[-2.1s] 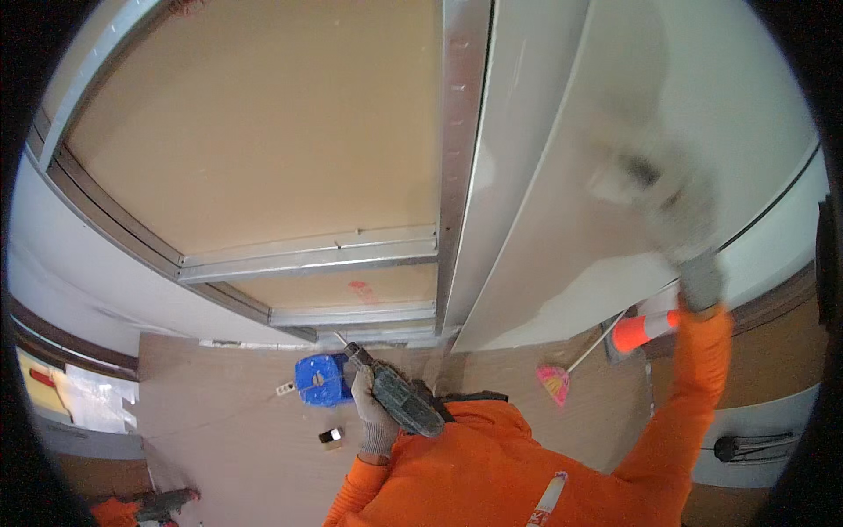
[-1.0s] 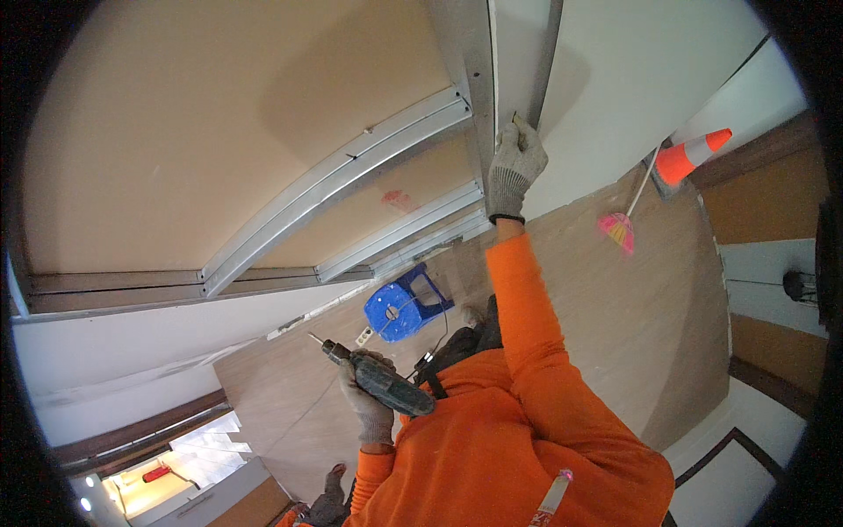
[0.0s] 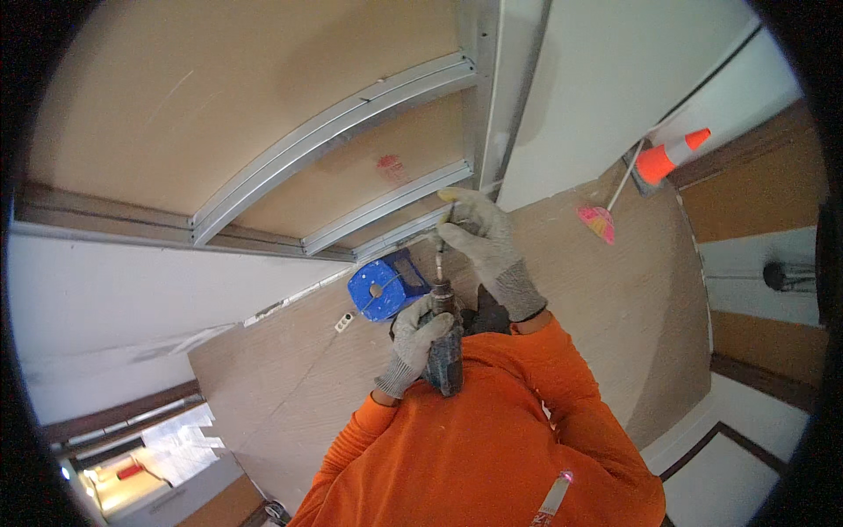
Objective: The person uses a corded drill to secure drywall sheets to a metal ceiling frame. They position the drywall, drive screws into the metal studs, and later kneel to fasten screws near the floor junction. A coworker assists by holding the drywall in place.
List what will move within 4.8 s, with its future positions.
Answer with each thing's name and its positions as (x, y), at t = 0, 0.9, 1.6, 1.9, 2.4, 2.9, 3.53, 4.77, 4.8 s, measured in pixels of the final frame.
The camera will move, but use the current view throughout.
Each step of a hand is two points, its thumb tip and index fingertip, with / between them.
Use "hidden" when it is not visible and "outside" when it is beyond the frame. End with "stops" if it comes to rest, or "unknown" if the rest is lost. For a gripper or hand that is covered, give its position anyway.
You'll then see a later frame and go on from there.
teal corded drill: (445, 345) (451, 345) (478, 299) (562, 211) hidden hidden hidden hidden hidden
long black screw: (448, 215) (437, 220) (455, 110) outside hidden hidden hidden hidden hidden
left hand: (447, 317)/(452, 308) (452, 314)/(457, 310) (478, 262)/(495, 245) (558, 118)/(570, 98) unknown
right hand: (445, 227)/(441, 194) (438, 244)/(433, 196) (513, 257)/(507, 202) (582, 238)/(571, 189) (716, 129)/(759, 91) unknown

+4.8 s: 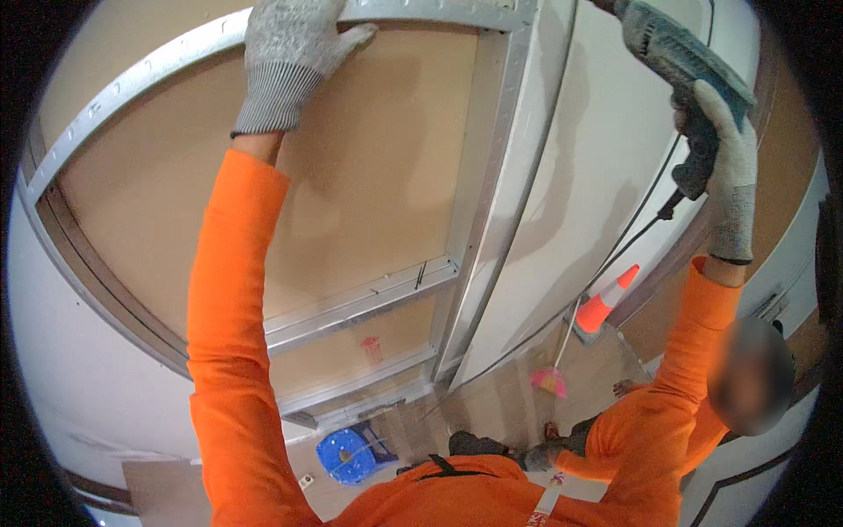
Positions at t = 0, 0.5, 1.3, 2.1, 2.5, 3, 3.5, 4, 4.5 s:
teal corded drill: (685, 63) (686, 48) (688, 44) (685, 46) (688, 43) (689, 40) (687, 37) (684, 32) (682, 28)
left hand: (373, 24)/outside (366, 21)/outside (374, 27)/outside (373, 30)/outside (373, 28)/outside (341, 20)/outside outside outside outside
right hand: (694, 91)/(687, 88) (702, 64)/(695, 64) (702, 64)/(694, 67) (699, 62)/(695, 66) (703, 60)/(697, 64) (707, 60)/(700, 65) (701, 55)/(699, 63) (692, 48)/(696, 58) (680, 49)/(696, 58)

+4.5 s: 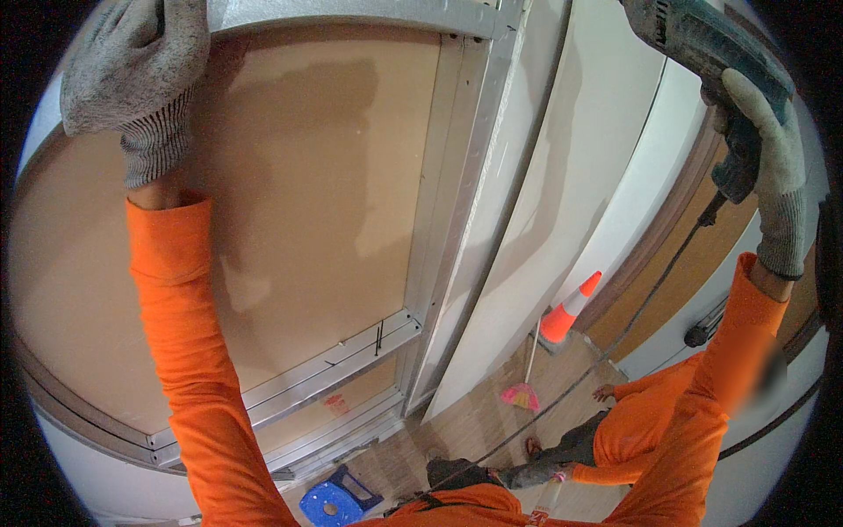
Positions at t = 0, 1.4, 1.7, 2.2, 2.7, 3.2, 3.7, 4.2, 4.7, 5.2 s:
teal corded drill: (711, 50) (491, 469) (494, 504) (523, 507) (513, 507) (472, 515) (435, 500) (401, 517) (448, 501) (447, 493)
lit white cigarette: (547, 501) (547, 501) (547, 501) (547, 501) outside outside (341, 472) (368, 457) (340, 310) (322, 327)
left hand: outside (214, 16)/(195, 2) (213, 25)/(194, 5) (390, 433)/(339, 307) unknown
right hand: (717, 79)/(716, 83) (494, 480)/(487, 479) (503, 503)/(497, 503) (521, 522)/(520, 515) (518, 510)/(510, 508) (479, 518)/(471, 518) (434, 521)/(432, 517) outside/(418, 517) outside/(458, 501) (443, 521)/(461, 489)

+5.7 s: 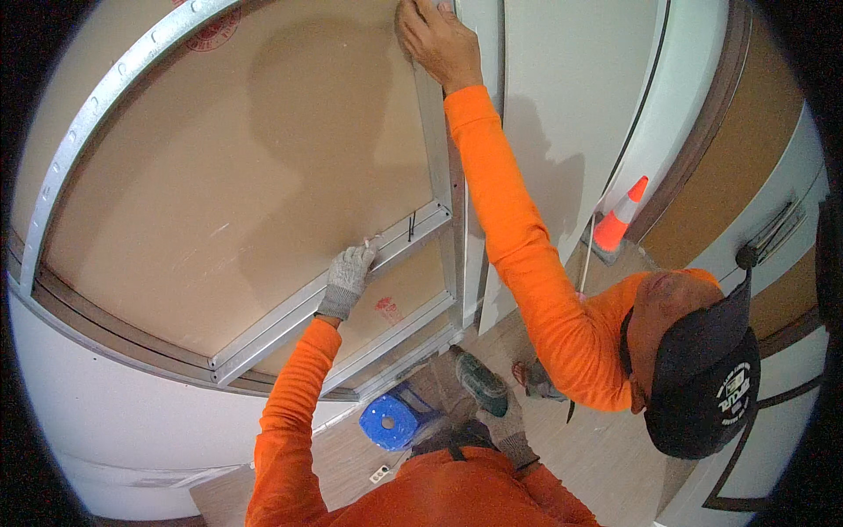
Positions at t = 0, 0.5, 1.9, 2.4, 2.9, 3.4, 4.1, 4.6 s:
teal corded drill: (481, 382) (487, 373) (482, 378) (492, 378) (494, 379) (492, 383) (456, 440) (410, 469)
long black screw: (410, 227) (410, 227) (410, 227) (410, 227) (408, 225) (407, 363) (314, 432) (361, 376)
lit white cigarette: (366, 242) hidden (369, 238) (396, 228) hidden hidden hidden hidden
left hand: (367, 267)/(372, 244) (434, 360)/(431, 352) (367, 263)/(368, 242) (406, 248)/(401, 226) (409, 234)/(404, 222) (402, 382)/(397, 369) (322, 443)/(322, 436) (370, 385)/(375, 381)
right hand: (478, 411)/(495, 379) (480, 401)/(496, 374) (478, 405)/(492, 382) (487, 403)/(505, 379) (490, 402)/(511, 379) (493, 405)/(502, 386) (449, 461)/(461, 451) (392, 503)/(422, 479)

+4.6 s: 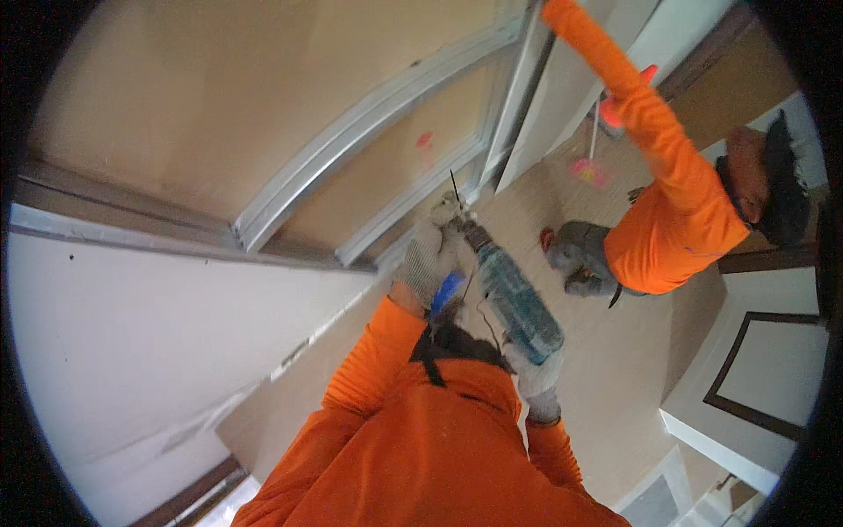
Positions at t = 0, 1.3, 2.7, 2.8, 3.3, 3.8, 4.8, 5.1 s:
teal corded drill: (516, 300) (469, 256) (427, 182) (438, 179) outside outside outside hidden
long black screw: (454, 186) (494, 95) (488, 10) outside hidden hidden hidden hidden
left hand: (451, 206)/(456, 201) (482, 117)/(489, 112) (480, 40)/(477, 8) (504, 6)/outside unknown
right hand: (504, 350)/(528, 312) (422, 295)/(491, 277) (378, 218)/(462, 193) (381, 222)/(480, 192) (331, 55)/outside unknown

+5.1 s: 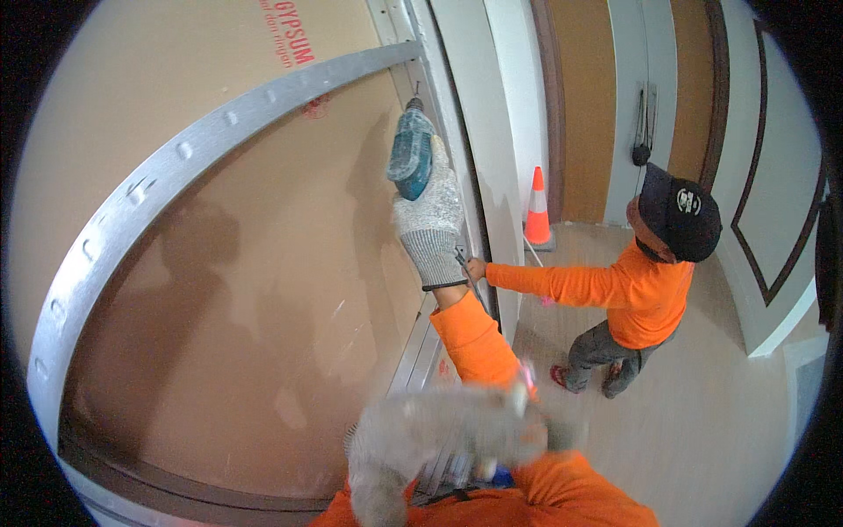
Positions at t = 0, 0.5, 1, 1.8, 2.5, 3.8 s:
teal corded drill: (411, 153) (429, 143) (425, 144) (427, 133) (414, 136) (485, 330)
long black screw: (418, 87) (424, 87) (433, 95) (449, 82) hidden (467, 246)
lit white cigarette: (526, 395) (562, 491) (545, 512) (570, 477) stops
left hand: (471, 425)/(490, 362) outside (362, 526)/(449, 406) (441, 91)/(434, 104) (430, 89)/(422, 94) (462, 251)/(468, 255)
right hand: (411, 195)/(443, 142) (425, 179)/(456, 125) (420, 183)/(453, 128) (420, 176)/(463, 124) (405, 189)/(446, 132) (480, 356)/(498, 323)

